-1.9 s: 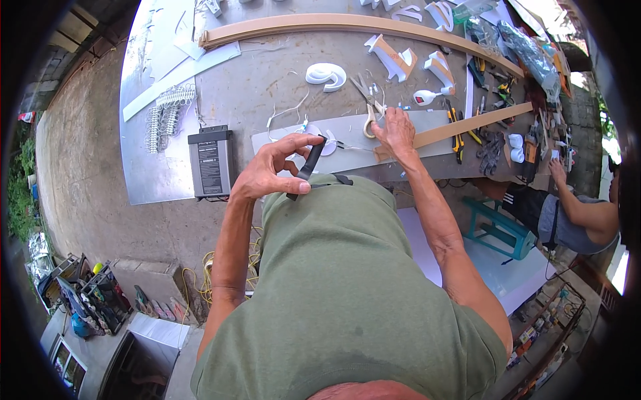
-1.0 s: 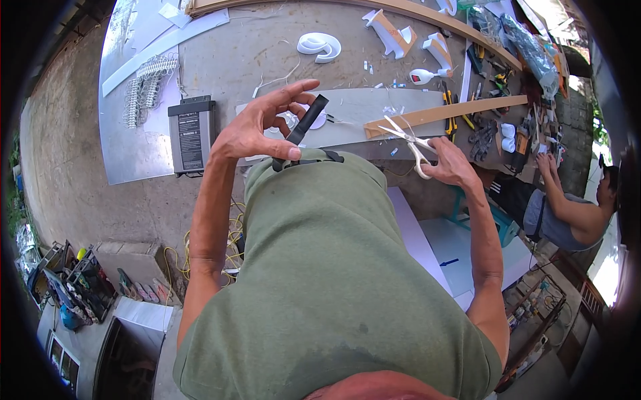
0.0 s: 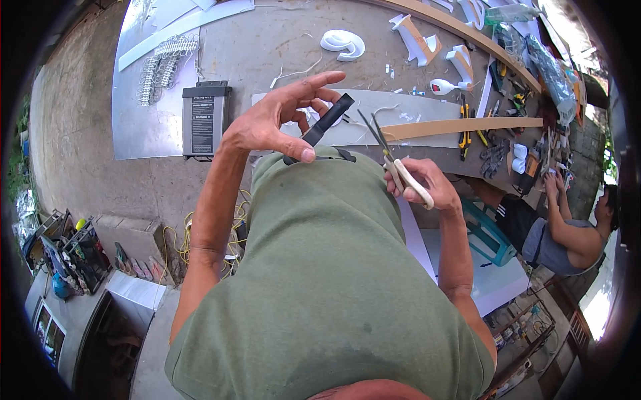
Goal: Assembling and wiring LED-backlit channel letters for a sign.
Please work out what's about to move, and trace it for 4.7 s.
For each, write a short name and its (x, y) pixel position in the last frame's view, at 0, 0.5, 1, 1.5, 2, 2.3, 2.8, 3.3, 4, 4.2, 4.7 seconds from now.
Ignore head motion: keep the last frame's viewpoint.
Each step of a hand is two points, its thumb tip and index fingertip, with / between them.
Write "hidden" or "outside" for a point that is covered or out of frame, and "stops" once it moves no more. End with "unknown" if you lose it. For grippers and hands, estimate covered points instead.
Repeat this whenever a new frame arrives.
cream-handled scissors: (389, 157) (376, 158) (371, 154) (373, 153) (403, 90) stops
roll of black electrical tape: (304, 144) (312, 151) (312, 150) (310, 150) (341, 120) (356, 107) stops
short piece of black tape: hidden hidden hidden (354, 103) (360, 84) (363, 75) (336, 88) (339, 90) (330, 88) stops
white-wired LED module string: (288, 77) (288, 77) (288, 77) (288, 77) (288, 77) (288, 77) (288, 77) (291, 102) (294, 101) stops
left hand: (313, 159)/(337, 76) (322, 176)/(353, 81) (322, 173)/(350, 80) (322, 165)/(342, 77) (372, 115)/(383, 62) (372, 90)/(358, 64) (330, 93)/(326, 76) (283, 89)/(268, 75) (288, 90)/(279, 83) (289, 93)/(284, 90) (295, 96)/(286, 88)
right hand: (408, 196)/(390, 176) (389, 199)/(382, 182) (380, 194)/(377, 179) (381, 190)/(383, 162) (399, 112)/(416, 106) (397, 106)/(403, 94) (343, 97)/(347, 92) (346, 89)/(344, 91) (338, 86)/(334, 86) (332, 85)/(328, 86) (336, 84)/(333, 84)

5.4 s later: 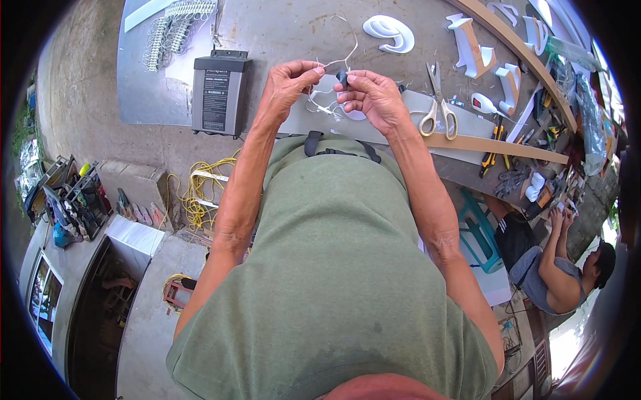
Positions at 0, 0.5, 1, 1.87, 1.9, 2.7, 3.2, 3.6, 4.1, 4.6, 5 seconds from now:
short piece of black tape: (343, 78) (330, 79) (326, 80) (307, 79) (307, 78) (307, 72) (305, 70) (308, 72) (317, 87) (328, 99) (333, 98)
white-wired LED module string: (320, 90) (317, 91) (312, 94) (306, 93) (306, 92) (305, 91) (305, 90) (305, 91) (302, 92) (307, 96) (310, 100)
left hand: (321, 71)/(323, 70) (317, 80)/(319, 79) (306, 74)/(303, 73) (299, 80)/(298, 80) (299, 80)/(298, 79) (302, 76)/(300, 73) (303, 74)/(300, 69) (301, 76)/(296, 71) (314, 88)/(310, 82) (326, 104)/(322, 91) (328, 106)/(328, 94)
right hand: (351, 77)/(344, 76) (337, 76)/(332, 78) (333, 75)/(331, 79) (314, 75)/(309, 79) (314, 75)/(309, 79) (314, 71)/(308, 72) (315, 68)/(307, 69) (316, 75)/(311, 77) (326, 85)/(312, 71) (338, 98)/(336, 91) (343, 103)/(344, 100)

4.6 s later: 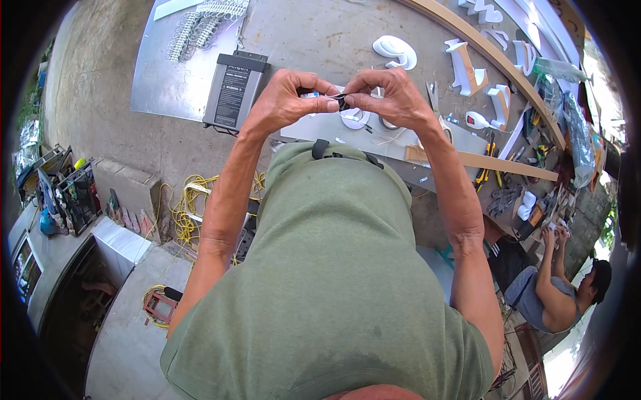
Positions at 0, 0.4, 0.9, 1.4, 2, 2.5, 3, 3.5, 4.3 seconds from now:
short piece of black tape: (340, 102) (345, 101) (351, 102) (351, 101) (352, 106) (351, 110) (349, 115) (347, 121) (350, 120)
white-wired LED module string: (322, 96) (326, 99) (332, 98) (332, 98) (334, 98) (335, 100) (338, 103) stops
left hand: (339, 104)/(335, 95) (340, 106)/(340, 98) (345, 103)/(344, 97) (344, 103)/(344, 96) (347, 103)/(346, 94) (346, 105)/(346, 96) (348, 108)/(346, 100) (344, 116)/(341, 113) (347, 111)/(347, 110)
right hand: (350, 101)/(348, 96) (354, 105)/(355, 103) (358, 106)/(358, 103) (362, 105)/(357, 100) (356, 93)/(360, 110) (356, 95)/(357, 111) (353, 105)/(355, 113) (351, 116)/(358, 117) (356, 113)/(359, 113)

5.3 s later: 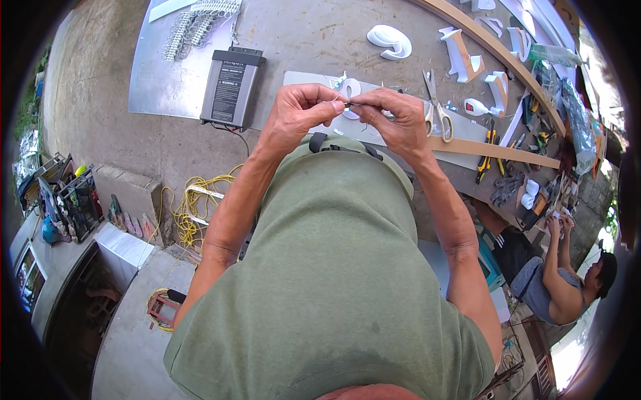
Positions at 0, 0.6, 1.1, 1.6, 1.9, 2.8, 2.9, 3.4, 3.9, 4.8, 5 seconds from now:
short piece of black tape: (349, 104) (359, 106) (362, 105) (358, 101) (358, 103) (353, 118) (350, 119) (348, 119) (351, 117) (362, 122) (365, 119)
white-wired LED module string: (339, 97) (338, 110) (339, 104) (342, 99) (338, 106) (343, 107) (343, 106) (340, 106) (341, 104) (340, 122) (342, 116)
left hand: (341, 106)/(344, 104) (349, 118)/(348, 113) (352, 111)/(351, 111) (350, 107)/(349, 108) (349, 112)/(344, 108) (349, 114)/(346, 115) (347, 112)/(344, 117) (339, 107)/(340, 112) (340, 106)/(343, 111) (360, 131)/(357, 122) (356, 124)/(354, 122)
right hand: (355, 110)/(353, 99) (357, 114)/(360, 112) (359, 122)/(365, 105) (362, 114)/(362, 104) (363, 115)/(362, 106) (359, 130)/(359, 114) (361, 126)/(356, 111) (358, 121)/(353, 109) (362, 119)/(355, 107) (366, 128)/(371, 124) (364, 129)/(371, 119)

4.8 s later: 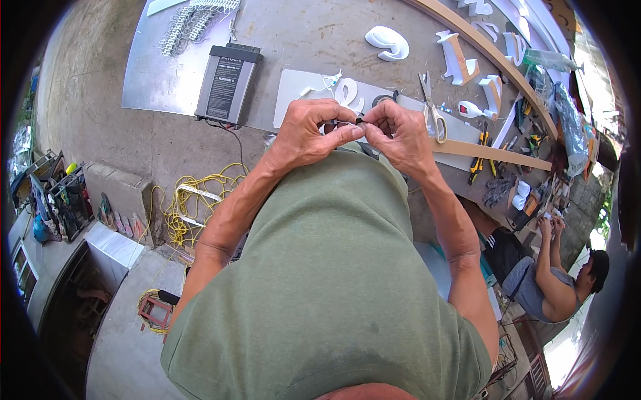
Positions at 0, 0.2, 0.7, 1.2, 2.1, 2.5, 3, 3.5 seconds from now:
white-wired LED module string: (338, 121) (339, 115) (343, 102) (339, 112) (340, 115) (342, 107) (340, 113) (341, 123)
left hand: (358, 130)/(354, 121) (354, 123)/(351, 121) (351, 115)/(349, 115) (348, 118)/(345, 113) (351, 123)/(350, 117) (343, 118)/(342, 120) (346, 122)/(347, 119) (356, 132)/(358, 125)
right hand: (363, 127)/(368, 123) (362, 128)/(369, 118) (366, 123)/(364, 116) (364, 120)/(362, 111) (360, 129)/(365, 117) (359, 128)/(356, 113) (359, 128)/(360, 118) (364, 130)/(367, 128)

